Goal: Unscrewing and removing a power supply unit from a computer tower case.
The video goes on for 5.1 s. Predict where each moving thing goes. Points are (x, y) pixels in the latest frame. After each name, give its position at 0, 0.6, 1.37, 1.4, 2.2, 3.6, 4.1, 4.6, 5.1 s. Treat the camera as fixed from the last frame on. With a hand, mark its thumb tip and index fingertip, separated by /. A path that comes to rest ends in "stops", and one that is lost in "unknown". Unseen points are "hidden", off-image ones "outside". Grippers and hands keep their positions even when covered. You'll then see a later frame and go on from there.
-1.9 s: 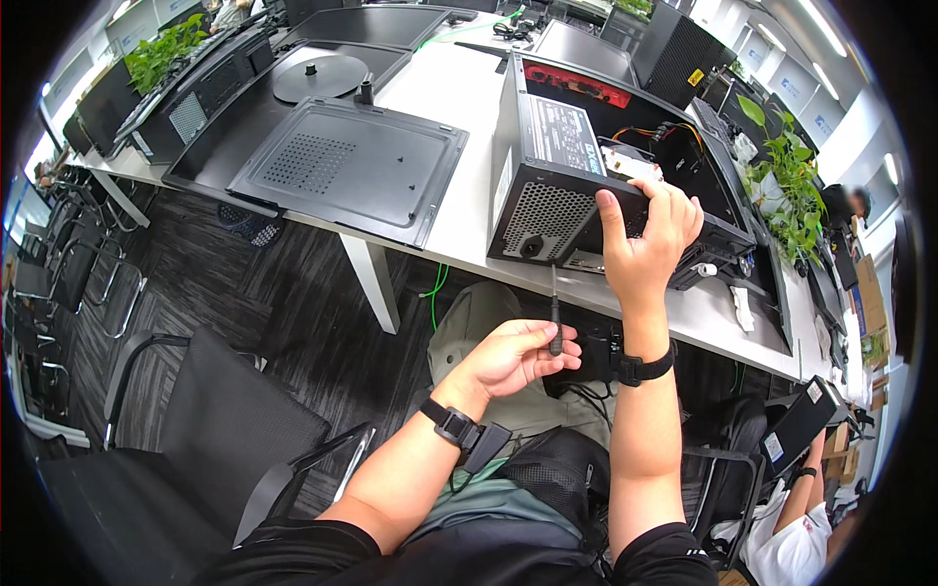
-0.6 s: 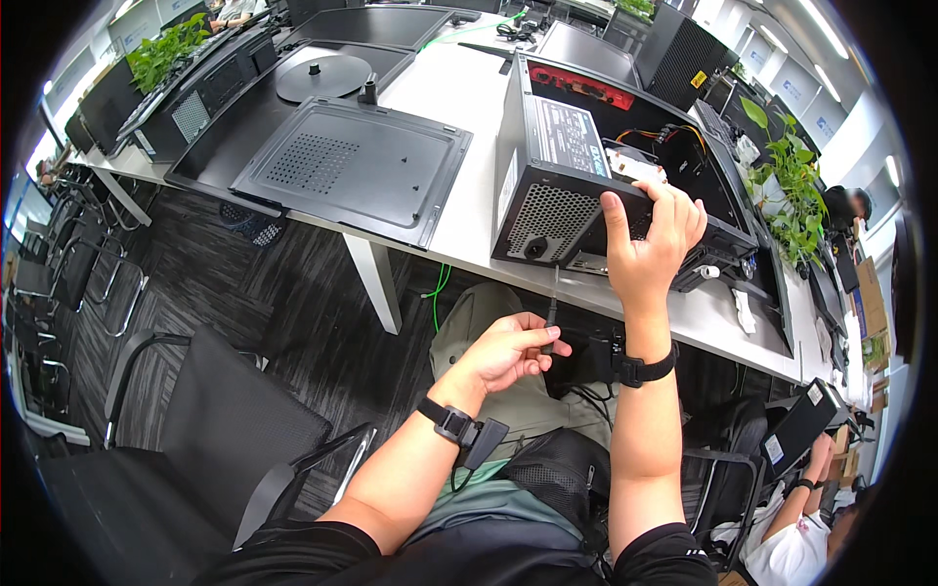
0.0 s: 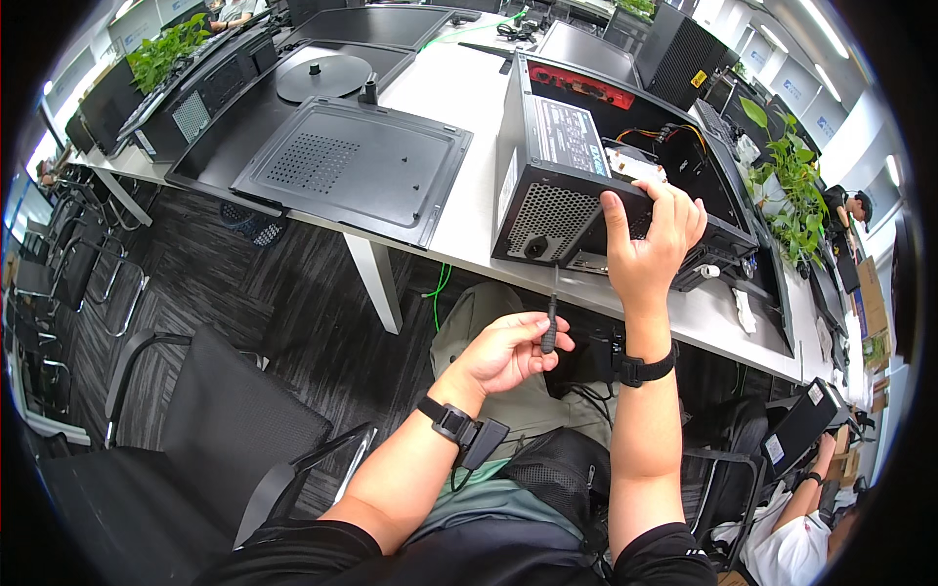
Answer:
black-handled screwdriver: (553, 314) (558, 314) (559, 314) (559, 313) (555, 312) (559, 314) (544, 312) (506, 295) (512, 297)
left hand: (544, 318)/(561, 327) (549, 321)/(568, 335) (552, 320)/(570, 329) (552, 320)/(568, 329) (553, 325)/(564, 333) (548, 316)/(567, 325) (533, 314)/(549, 322) (490, 300)/(510, 309) (496, 300)/(516, 310)

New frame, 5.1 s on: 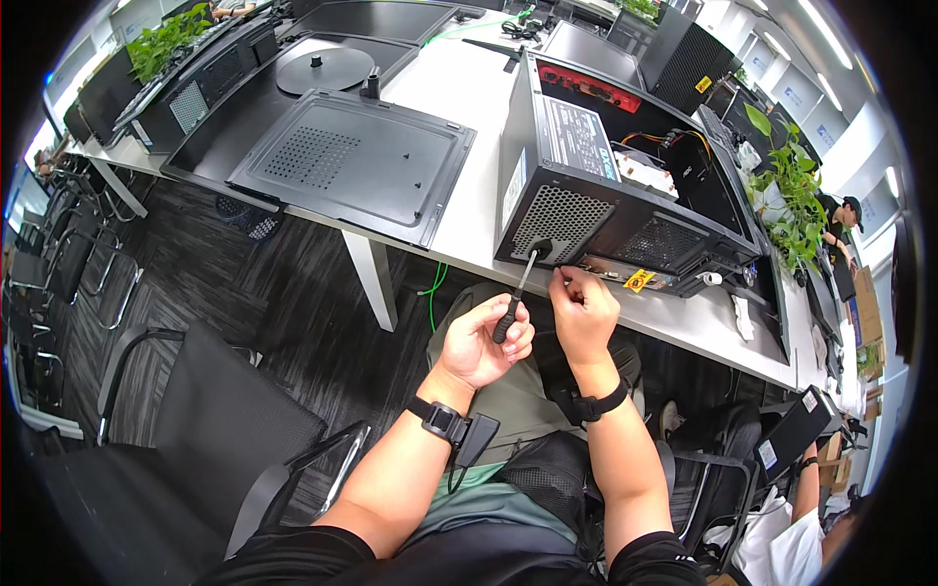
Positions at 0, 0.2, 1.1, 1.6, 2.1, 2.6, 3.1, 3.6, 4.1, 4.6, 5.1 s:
black open computer tower case: (621, 173) (621, 173) (621, 173) (621, 173) (622, 188) (601, 197) (573, 183) (598, 166) (622, 150) (628, 157) (630, 158)
black-handled screwdriver: (514, 300) (514, 301) (565, 328) (688, 286) (685, 275) (670, 280) (679, 221) (665, 251) (630, 273) stops
small metal screw: (557, 267) (557, 268) hidden hidden hidden hidden hidden hidden (608, 248) stops
left hand: (497, 303)/(518, 314) (497, 302)/(518, 313) (557, 329)/(571, 343) (540, 165)/(531, 123) (546, 205)/(548, 171) (541, 269)/(548, 241) (582, 269)/(591, 236) (618, 241)/(639, 218) (628, 215)/(641, 190) (631, 222)/(643, 194) (632, 228)/(645, 192)
right hand: (557, 274)/(564, 274) (556, 276)/(563, 274) (564, 322)/(545, 324) (680, 285)/(668, 282) (676, 280)/(666, 279) (665, 278)/(658, 276) (674, 221)/(668, 210) (674, 252)/(649, 258) (637, 280)/(634, 276) (639, 281)/(636, 283) (637, 282)/(635, 284)

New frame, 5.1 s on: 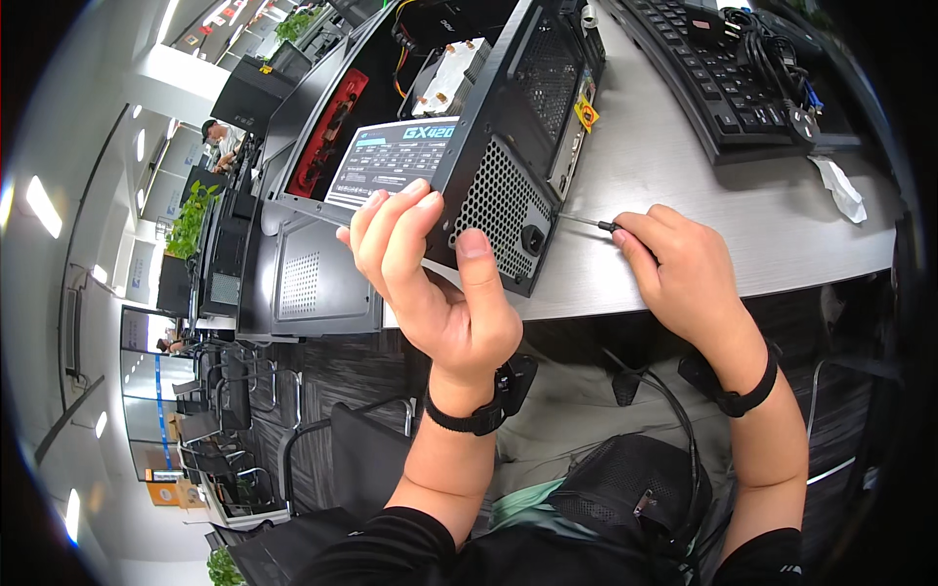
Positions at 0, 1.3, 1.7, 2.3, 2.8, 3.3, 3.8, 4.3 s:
black-handled screwdriver: (611, 227) (606, 231) (608, 229) (612, 231) (603, 199) (590, 198) stops
left hand: (477, 233)/(428, 193) (499, 235)/(435, 194) (501, 236)/(435, 195) (502, 235)/(436, 193) (507, 234)/(455, 190) (512, 239)/(460, 193) (510, 241)/(457, 195) unknown
right hand: (624, 237)/(627, 238) (614, 243)/(629, 246) (614, 241)/(628, 230) (619, 242)/(629, 232) (578, 209)/(584, 209) (570, 214)/(580, 215) stops

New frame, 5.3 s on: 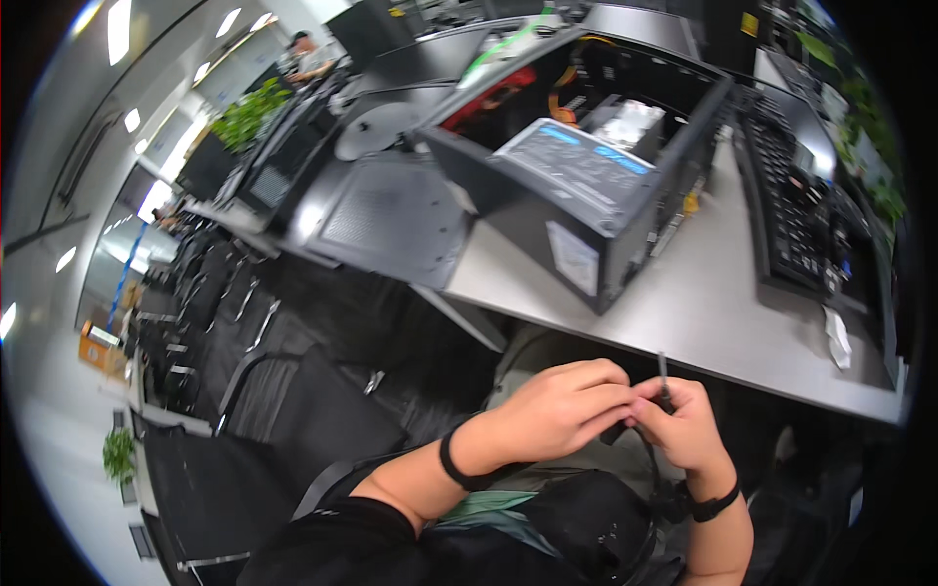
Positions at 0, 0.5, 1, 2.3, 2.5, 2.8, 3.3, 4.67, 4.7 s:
black open computer tower case: (583, 158) (583, 158) (583, 158) (611, 152) (612, 151) (610, 147) (600, 156) stops
black-handled screwdriver: (665, 394) (679, 374) (664, 370) (589, 370) (598, 375) (637, 344) (659, 320) (647, 331) (647, 331)
small metal screw: (632, 400) (426, 262) hidden hidden hidden hidden hidden hidden hidden
left hand: (622, 414)/(630, 397) (448, 257)/(446, 256) (463, 237)/(456, 218) (533, 157)/(533, 129) (530, 157)/(533, 128) (535, 160)/(538, 129) (541, 163)/(542, 132) (543, 162)/(541, 132) unknown
right hand: (631, 405)/(624, 405) (650, 381)/(645, 390) (657, 376)/(644, 390) (599, 389)/(596, 375) (607, 382)/(606, 374) (651, 355)/(646, 352) (675, 322)/(670, 329) (658, 335)/(660, 340) (657, 336)/(659, 341)

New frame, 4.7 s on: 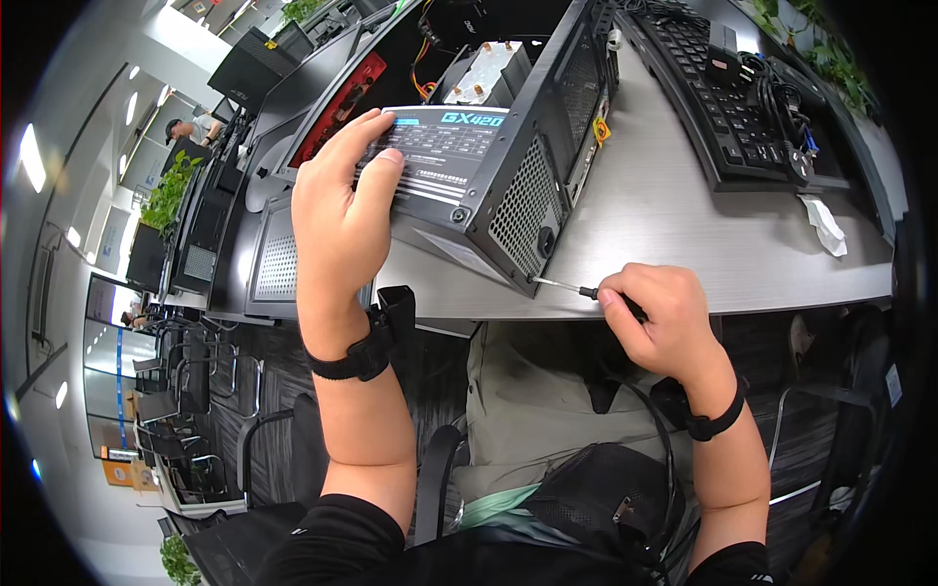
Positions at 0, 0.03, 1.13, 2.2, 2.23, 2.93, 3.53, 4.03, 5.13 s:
black-handled screwdriver: (591, 293) (591, 293) (585, 298) (586, 302) (585, 302) (584, 304) (585, 304) (580, 305) (666, 226)
right hand: (605, 294)/(611, 298) (604, 296)/(610, 300) (591, 303)/(598, 304) (594, 300)/(604, 316) (593, 300)/(605, 319) (586, 317)/(599, 322) (590, 302)/(602, 322) (581, 320)/(596, 316) (693, 218)/(670, 237)

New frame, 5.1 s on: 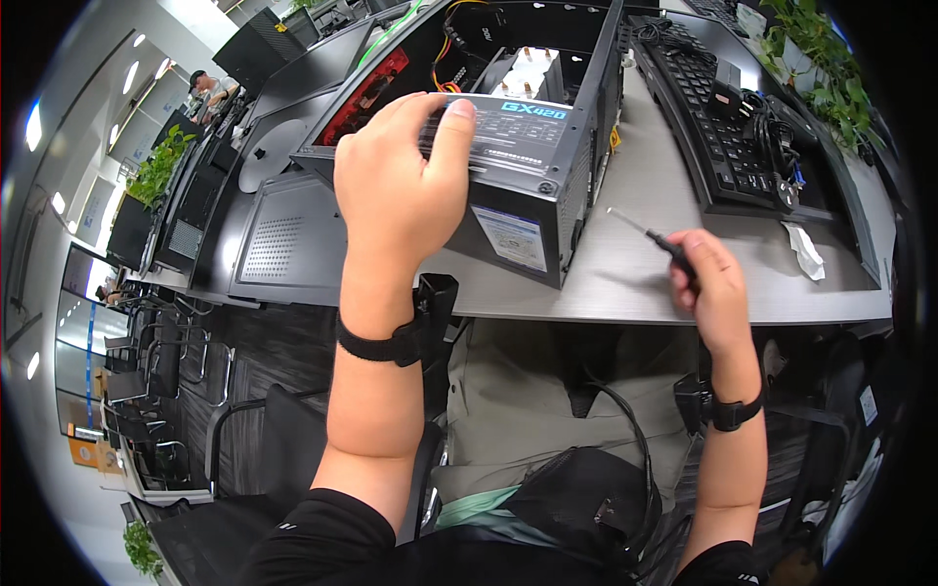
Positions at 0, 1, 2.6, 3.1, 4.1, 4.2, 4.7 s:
black open computer tower case: (478, 114) (495, 109) stops
black-handled screwdriver: (660, 240) (623, 281) (620, 280) (622, 279) stops
right hand: (685, 234)/(662, 251) (649, 282)/(638, 280) (647, 300)/(641, 273) (656, 298)/(650, 268) (668, 286)/(662, 271) stops

